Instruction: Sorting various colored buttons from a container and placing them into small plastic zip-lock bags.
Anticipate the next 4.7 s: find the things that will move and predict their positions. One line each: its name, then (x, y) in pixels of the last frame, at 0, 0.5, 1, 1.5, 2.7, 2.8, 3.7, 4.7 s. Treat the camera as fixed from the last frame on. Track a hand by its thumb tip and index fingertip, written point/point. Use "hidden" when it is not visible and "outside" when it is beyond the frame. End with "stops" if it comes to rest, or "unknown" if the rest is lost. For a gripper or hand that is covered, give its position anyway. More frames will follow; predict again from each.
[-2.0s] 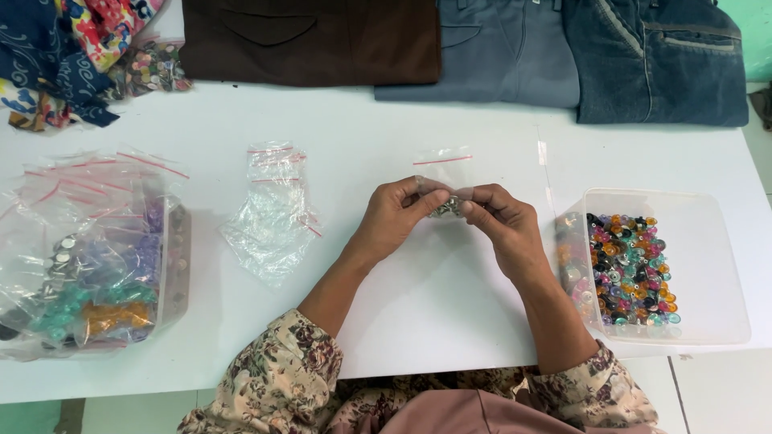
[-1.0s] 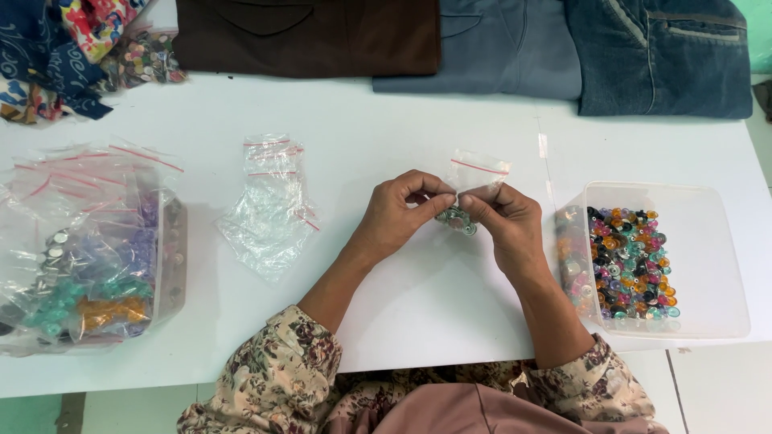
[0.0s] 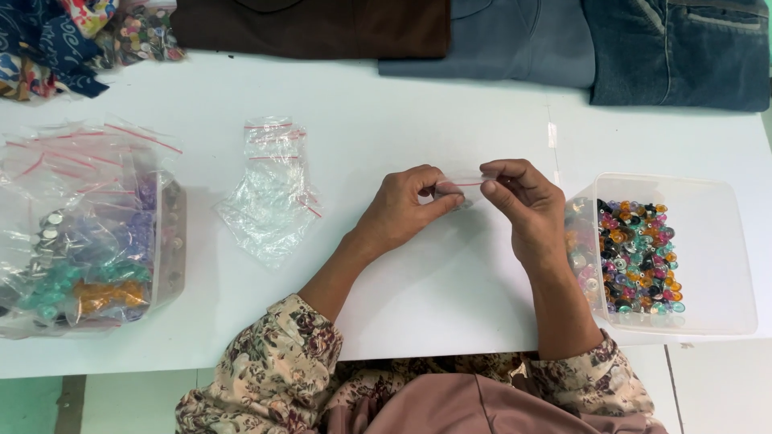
zip bag of silver buttons: (466, 193) (460, 193) (446, 200) (425, 197) (9, 226) (18, 225) (18, 225) hidden
left hand: (462, 201)/(450, 199) (460, 190)/(457, 185) (450, 182)/(449, 177) (419, 200)/(414, 188) outside (17, 280)/outside (146, 257)/(97, 226) (580, 292)/(575, 307)
right hand: (481, 181)/(483, 173) (457, 200)/(462, 191) (435, 217)/(442, 208) (424, 209)/(423, 213) (2, 211)/outside outside (206, 218)/(185, 204) (654, 308)/(622, 304)

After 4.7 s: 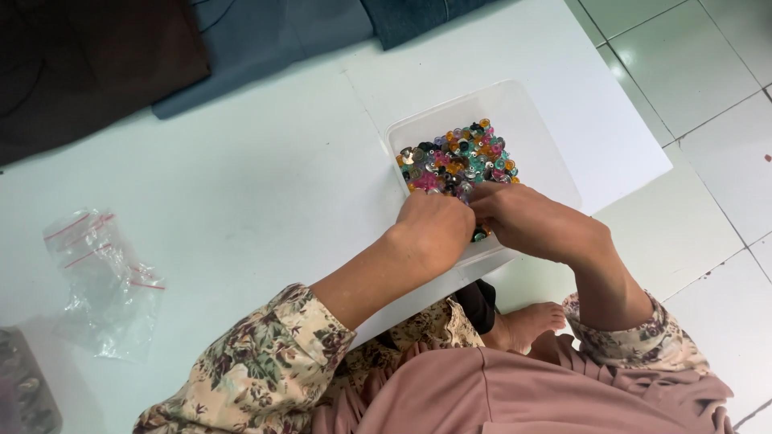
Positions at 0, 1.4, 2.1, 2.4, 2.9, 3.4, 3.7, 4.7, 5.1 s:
dark metal button: hidden hidden hidden hidden (300, 203) (271, 204) stops
dark metal button: hidden hidden hidden hidden (330, 225) (298, 193) stops
left hand: (444, 229)/(441, 246) (435, 165)/(434, 171) (450, 166)/(440, 170) (461, 159)/(454, 150) (284, 215)/(284, 216) (260, 219)/(251, 206) (264, 200)/(262, 186) (425, 157)/(427, 152) (424, 158)/(426, 153)
right hand: (492, 220)/(471, 227) (478, 178)/(469, 167) (482, 176)/(474, 165) (480, 157)/(475, 146) (328, 230)/(322, 222) (303, 202)/(293, 191) (312, 222)/(301, 209) (498, 149)/(482, 148) (460, 160)/(450, 157)

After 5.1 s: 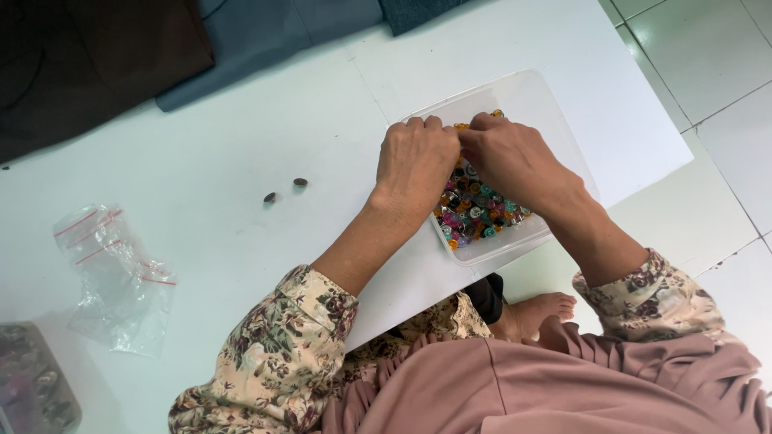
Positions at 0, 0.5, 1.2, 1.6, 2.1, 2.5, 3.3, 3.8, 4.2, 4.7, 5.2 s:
dark metal button: hidden hidden hidden (352, 214) (290, 226) (291, 221) (287, 213) stops
dark metal button: hidden hidden hidden hidden (312, 222) (311, 218) (317, 204) stops
left hand: (431, 151)/(433, 146) (441, 164)/(445, 162) (473, 188)/(476, 187) (345, 224)/(338, 226) (281, 238)/(273, 239) (280, 231)/(267, 224) (416, 210)/(416, 200) (455, 186)/(458, 197) (462, 176)/(463, 184) (480, 179)/(479, 180) (477, 183)/(483, 179)
right hand: (469, 152)/(458, 149) (465, 148)/(461, 152) (472, 139)/(478, 135) (476, 120)/(465, 112) (310, 228)/(296, 222) (317, 222)/(299, 201) (476, 216)/(466, 200) (497, 217)/(491, 210) (493, 197)/(490, 189) (501, 182)/(499, 171) (497, 190)/(489, 162)

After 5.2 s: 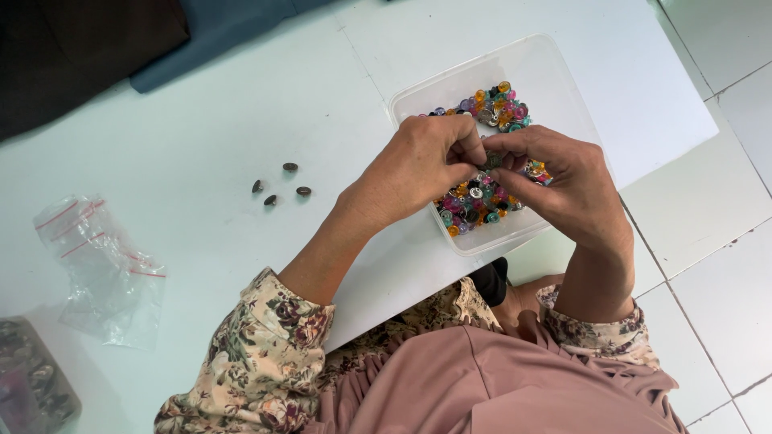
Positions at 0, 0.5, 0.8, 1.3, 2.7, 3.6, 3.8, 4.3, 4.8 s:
dark metal button: hidden hidden (354, 211) (287, 230) stops
dark metal button: (492, 159) (498, 155) (444, 190) (307, 218) stops
dark metal button: hidden hidden hidden hidden hidden hidden (384, 225) (294, 259) (291, 257)
dark metal button: hidden hidden hidden hidden hidden (496, 149) (460, 171) (315, 247) (314, 243)
left hand: (471, 168)/(477, 162) (471, 168)/(485, 160) (342, 217)/(352, 202) (277, 239)/(277, 230) (458, 201)/(467, 222) (468, 192)/(456, 188) (375, 235)/(367, 236) (285, 270)/(280, 269) (286, 249)/(279, 238)
right hand: (492, 175)/(483, 144) (493, 168)/(488, 140) (430, 210)/(431, 178) (308, 230)/(291, 220) (515, 186)/(491, 183) (504, 152)/(502, 152) (460, 178)/(460, 178) (314, 250)/(310, 245) (324, 283)/(308, 275)

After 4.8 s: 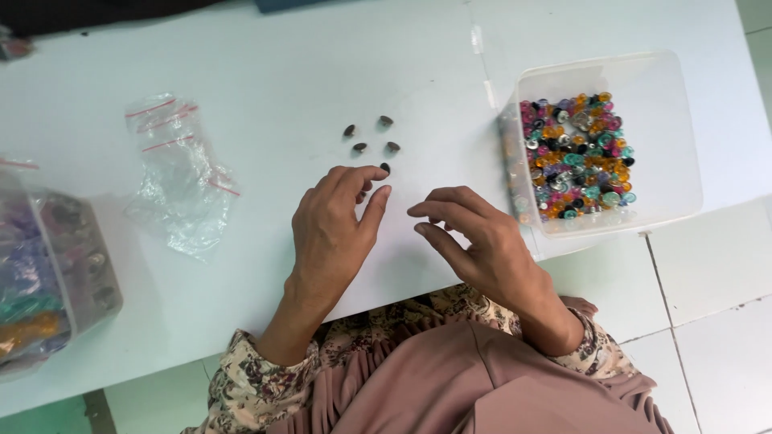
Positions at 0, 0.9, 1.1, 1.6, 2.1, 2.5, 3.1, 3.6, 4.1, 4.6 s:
dark metal button: hidden hidden hidden hidden hidden hidden (599, 134) (347, 112) (355, 105) (338, 111)
dark metal button: hidden hidden hidden hidden hidden hidden (642, 122) (379, 134) (362, 107) (332, 121)
left hand: (386, 188)/(381, 176) (533, 192)/(530, 197) (534, 170)/(544, 159) (569, 129)/(579, 124) (550, 145)/(560, 155) (567, 137)/(574, 151) (578, 135)/(592, 130) (341, 121)/(350, 108) (348, 105)/(355, 98) (263, 176)/(265, 162)
right hand: (422, 226)/(411, 214) (618, 161)/(571, 158) (644, 142)/(614, 127) (597, 186)/(594, 175) (624, 155)/(626, 152) (660, 126)/(657, 116) (645, 130)/(633, 123) (399, 125)/(382, 118) (381, 101)/(367, 93) (296, 145)/(284, 135)

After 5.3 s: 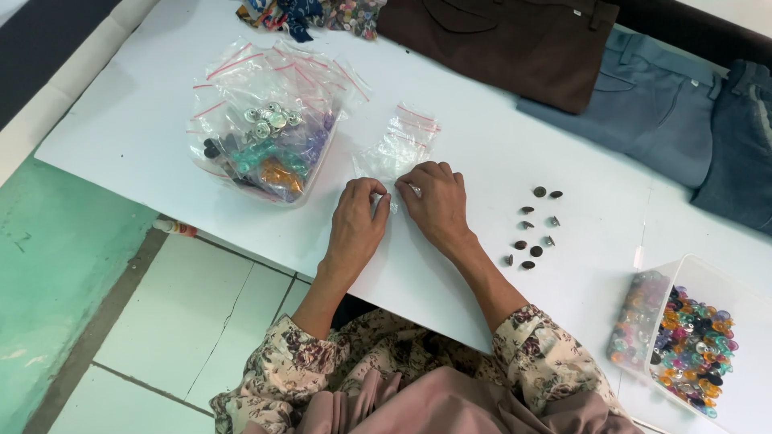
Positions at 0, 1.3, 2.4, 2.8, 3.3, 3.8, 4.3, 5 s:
clear zip bag with red seal: (386, 190) (545, 177) (528, 173) (533, 180) stops
dark metal button: (556, 194) (556, 194) (556, 194) (560, 186) (579, 169) (565, 165) (552, 162) hidden
left hand: (385, 197)/(381, 192) (535, 180)/(540, 176) (541, 199)/(545, 162) (544, 205)/(546, 169) stops
right hand: (402, 186)/(404, 184) (540, 185)/(552, 181) (559, 193)/(567, 183) (550, 198)/(549, 188) (569, 183)/(568, 175) (567, 185)/(564, 175) (594, 180)/(594, 170) (537, 212)/(535, 204)

